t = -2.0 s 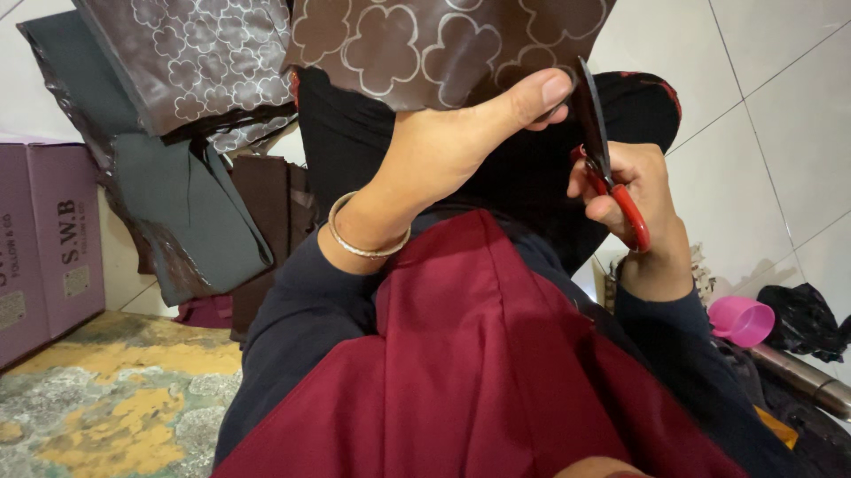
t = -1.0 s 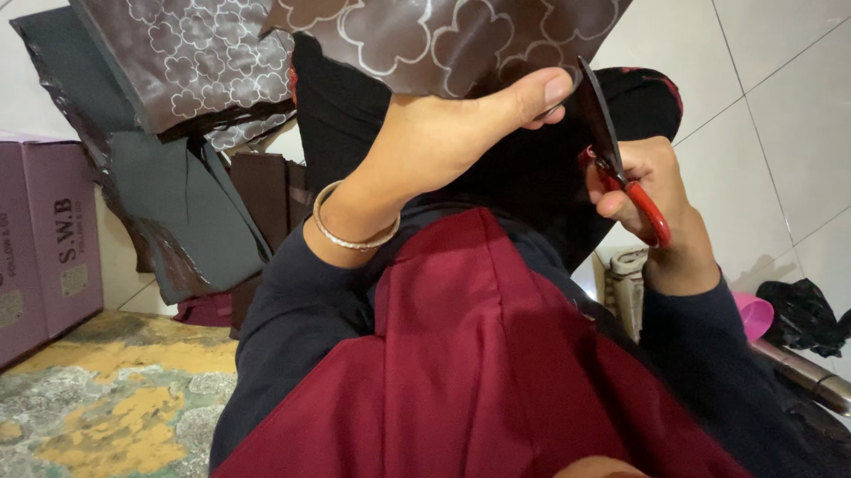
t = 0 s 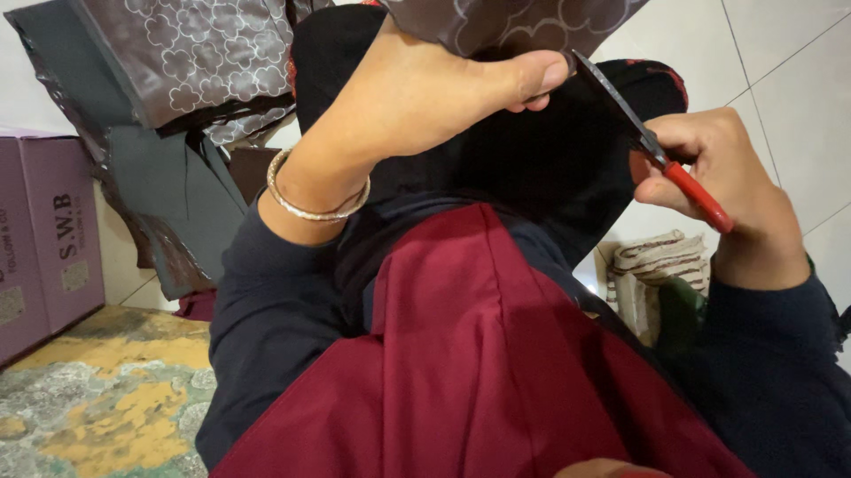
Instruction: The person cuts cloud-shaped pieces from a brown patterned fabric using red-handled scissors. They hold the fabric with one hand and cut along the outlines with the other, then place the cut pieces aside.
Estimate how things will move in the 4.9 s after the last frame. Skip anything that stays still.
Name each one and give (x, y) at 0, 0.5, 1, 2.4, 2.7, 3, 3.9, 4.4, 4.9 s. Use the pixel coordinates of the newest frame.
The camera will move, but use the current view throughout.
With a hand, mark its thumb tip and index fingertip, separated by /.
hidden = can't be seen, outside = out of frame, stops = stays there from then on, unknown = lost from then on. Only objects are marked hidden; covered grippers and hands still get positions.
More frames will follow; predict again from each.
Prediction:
red-handled scissors: (654, 149) (658, 155) (658, 153) (638, 166) (640, 169) (634, 173) (625, 166) (623, 163) (618, 150)
brown fabric sheet with cloud outlines: (512, 23) (524, 20) (524, 13) (508, 31) (525, 34) (520, 39) (527, 49) (523, 47) (494, 37)
left hand: (552, 63)/(542, 61) (554, 60)/(542, 56) (557, 47)/(552, 41) (571, 68)/(552, 46) (571, 95)/(570, 34) (592, 102)/(582, 68) (593, 101)/(592, 99) (581, 98)/(575, 87) (577, 75)/(563, 64)
right hand: (635, 202)/(659, 185) (651, 207)/(651, 195) (637, 203)/(658, 195) (636, 212)/(609, 186) (649, 217)/(607, 188) (643, 227)/(593, 184) (622, 211)/(583, 182) (623, 211)/(592, 183) (617, 203)/(579, 172)

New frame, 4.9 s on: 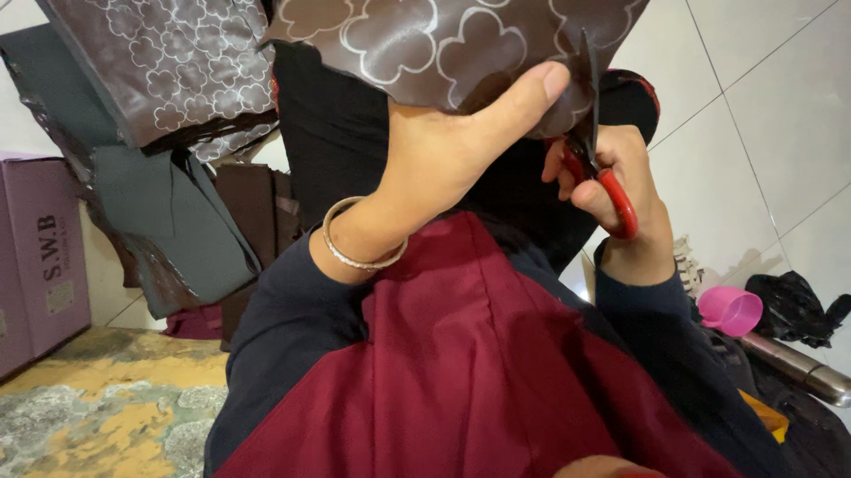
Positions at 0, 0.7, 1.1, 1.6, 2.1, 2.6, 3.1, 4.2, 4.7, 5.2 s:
red-handled scissors: (593, 153) (582, 135) (584, 134) (589, 145) (584, 142) (591, 147) (621, 143) (657, 132) (663, 129) (581, 125)
brown fabric sheet with cloud outlines: (465, 48) (453, 18) (447, 22) (452, 32) (448, 37) (456, 41) (509, 39) (581, 57) (579, 50) (558, 1)
left hand: (546, 82)/(532, 71) (532, 54)/(518, 33) (524, 49)/(511, 33) (530, 69)/(515, 46) (531, 66)/(517, 49) (535, 73)/(519, 56) (549, 84)/(531, 50) (564, 39)/(558, 52) (564, 22)/(557, 40) (561, 25)/outside
right hand: (594, 203)/(559, 176) (577, 178)/(550, 167) (579, 180)/(547, 158) (615, 205)/(557, 178) (602, 200)/(563, 180) (604, 197)/(581, 175) (632, 195)/(618, 159) (663, 198)/(652, 141) (685, 188)/(628, 147) (551, 177)/(554, 146)

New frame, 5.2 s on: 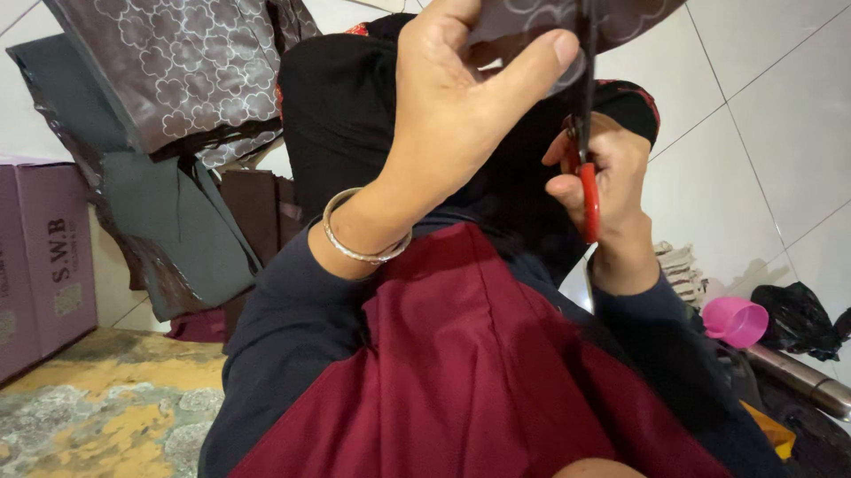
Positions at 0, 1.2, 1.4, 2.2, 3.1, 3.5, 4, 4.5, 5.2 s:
red-handled scissors: (584, 139) (606, 167) (607, 168) (606, 177) (553, 137) (550, 131) (554, 170) (556, 183) (579, 184)
brown fabric sheet with cloud outlines: (558, 21) (583, 35) (582, 35) (586, 43) (572, 21) outside (532, 15) (546, 28) (545, 43)
left hand: (561, 44)/(549, 18) (568, 68)/(565, 49) (567, 68)/(564, 49) (567, 75)/(563, 49) outside outside (517, 55)/outside (547, 65)/outside (540, 65)/outside
right hand: (552, 191)/(557, 159) (620, 223)/(586, 202) (618, 222)/(589, 204) (623, 221)/(592, 210) (521, 171)/(537, 173) (511, 158)/(536, 157) (545, 215)/(528, 200) (552, 223)/(531, 209) (572, 232)/(562, 212)

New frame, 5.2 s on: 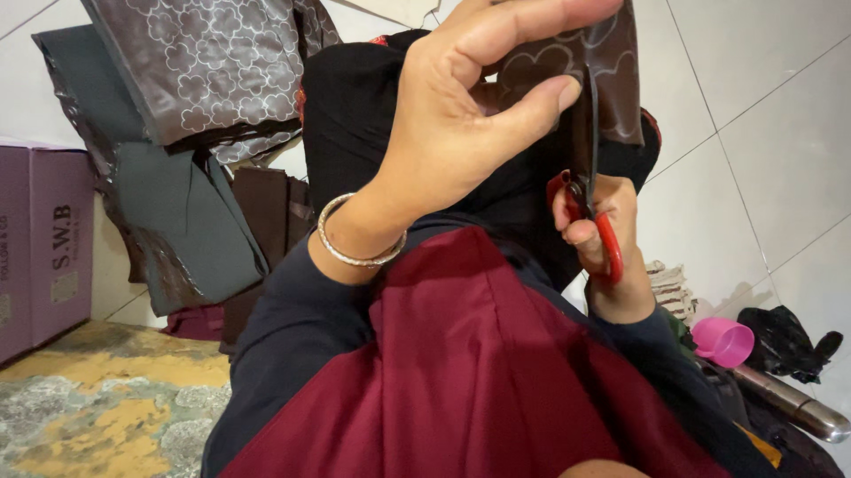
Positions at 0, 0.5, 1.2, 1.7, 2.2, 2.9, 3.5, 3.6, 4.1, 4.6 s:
red-handled scissors: (585, 197) (576, 195) (611, 193) (630, 195) (649, 194) (664, 219) (650, 204) (656, 209) (645, 211) (631, 217)
brown fabric sheet with cloud outlines: (572, 64) (571, 56) (573, 59) (572, 62) (569, 72) (554, 47) (569, 76) (575, 81) (587, 88) (598, 96)
left hand: (566, 82)/(581, 24) (569, 78)/(574, 25) (570, 76)/(597, 18) (564, 86)/(597, 28) (546, 87)/(611, 34) (545, 53)/(547, 12) (570, 92)/(597, 33) (569, 102)/(598, 38) (589, 116)/(608, 57) (579, 122)/(609, 70)
right hand: (579, 239)/(566, 224) (577, 234)/(549, 230) (613, 232)/(602, 226) (626, 233)/(628, 233) (643, 235)/(659, 234) (692, 256)/(616, 201) (669, 248)/(631, 237) (681, 247)/(630, 240) (675, 246)/(619, 244) (658, 253)/(603, 243)

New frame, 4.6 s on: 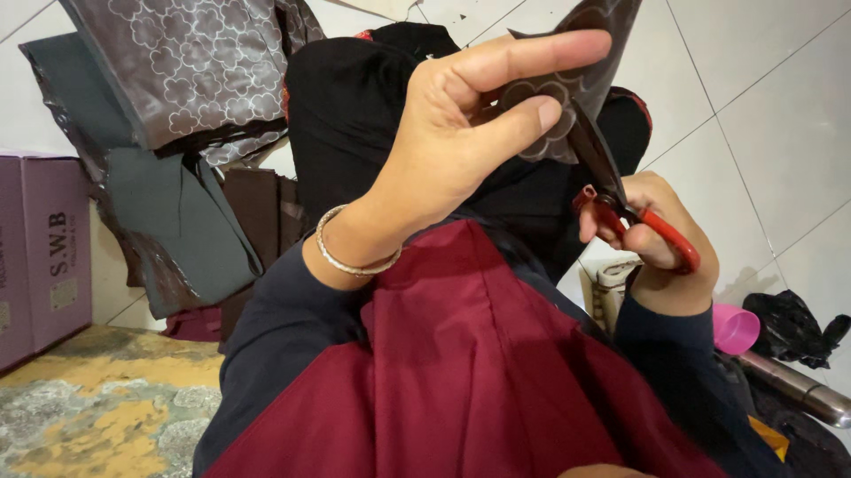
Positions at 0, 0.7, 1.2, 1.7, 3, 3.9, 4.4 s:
red-handled scissors: (620, 207) (618, 200) (622, 209) (619, 210) (617, 201) (627, 190) (648, 182)
brown fabric sheet with cloud outlines: (572, 82) (564, 81) (572, 94) (574, 90) (570, 85) (581, 85) (593, 88)
left hand: (553, 110)/(581, 55) (559, 121)/(569, 54) (564, 132)/(581, 69) (565, 127)/(582, 62) (559, 122)/(577, 44) (568, 136)/(589, 52) (561, 138)/(603, 57)
right hand: (645, 243)/(594, 234) (613, 235)/(587, 200) (639, 244)/(585, 199) (622, 251)/(603, 225) (622, 243)/(604, 220) (630, 231)/(617, 206) (649, 229)/(660, 200)

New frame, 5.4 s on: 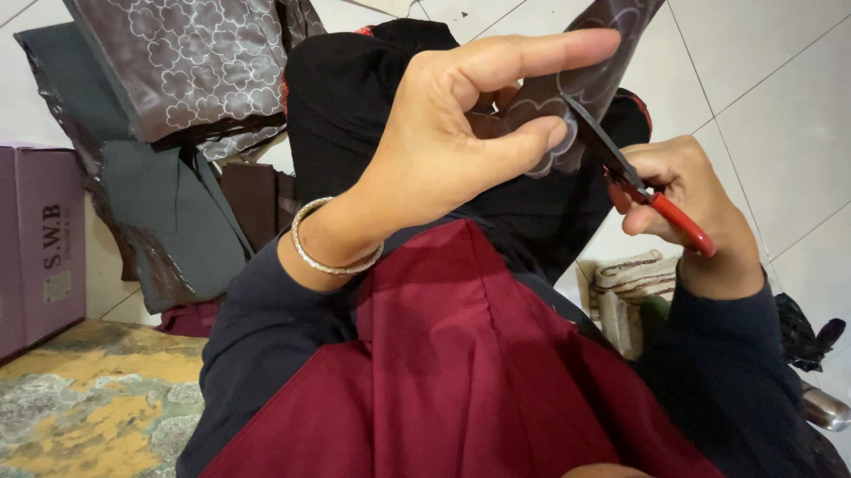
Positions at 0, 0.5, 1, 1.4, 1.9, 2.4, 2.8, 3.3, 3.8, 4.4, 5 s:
red-handled scissors: (637, 185) (641, 187) (643, 189) (623, 194) (612, 192) (562, 171) (588, 183) (589, 185) (599, 204) (581, 215) (563, 214)
brown fabric sheet with cloud outlines: (580, 85) (580, 83) (588, 82) (586, 89) (587, 98) (549, 44) (549, 65) (566, 61) (589, 88) (561, 98) (544, 86)
left hand: (560, 127)/(596, 54) (550, 124)/(589, 55) (540, 125)/(602, 60) (548, 129)/(610, 65) (521, 131)/(603, 74) (551, 76)/(546, 30) (546, 107)/(558, 32) (544, 96)/(542, 70) (535, 131)/(562, 94) (516, 142)/(549, 112) (499, 134)/(527, 103)
right hand: (629, 233)/(641, 210) (630, 235)/(651, 214) (643, 240)/(649, 222) (626, 236)/(626, 223) (612, 233)/(627, 225) (536, 204)/(550, 194) (583, 224)/(583, 207) (587, 225)/(569, 208) (611, 248)/(562, 219) (586, 256)/(552, 233) (567, 247)/(534, 233)

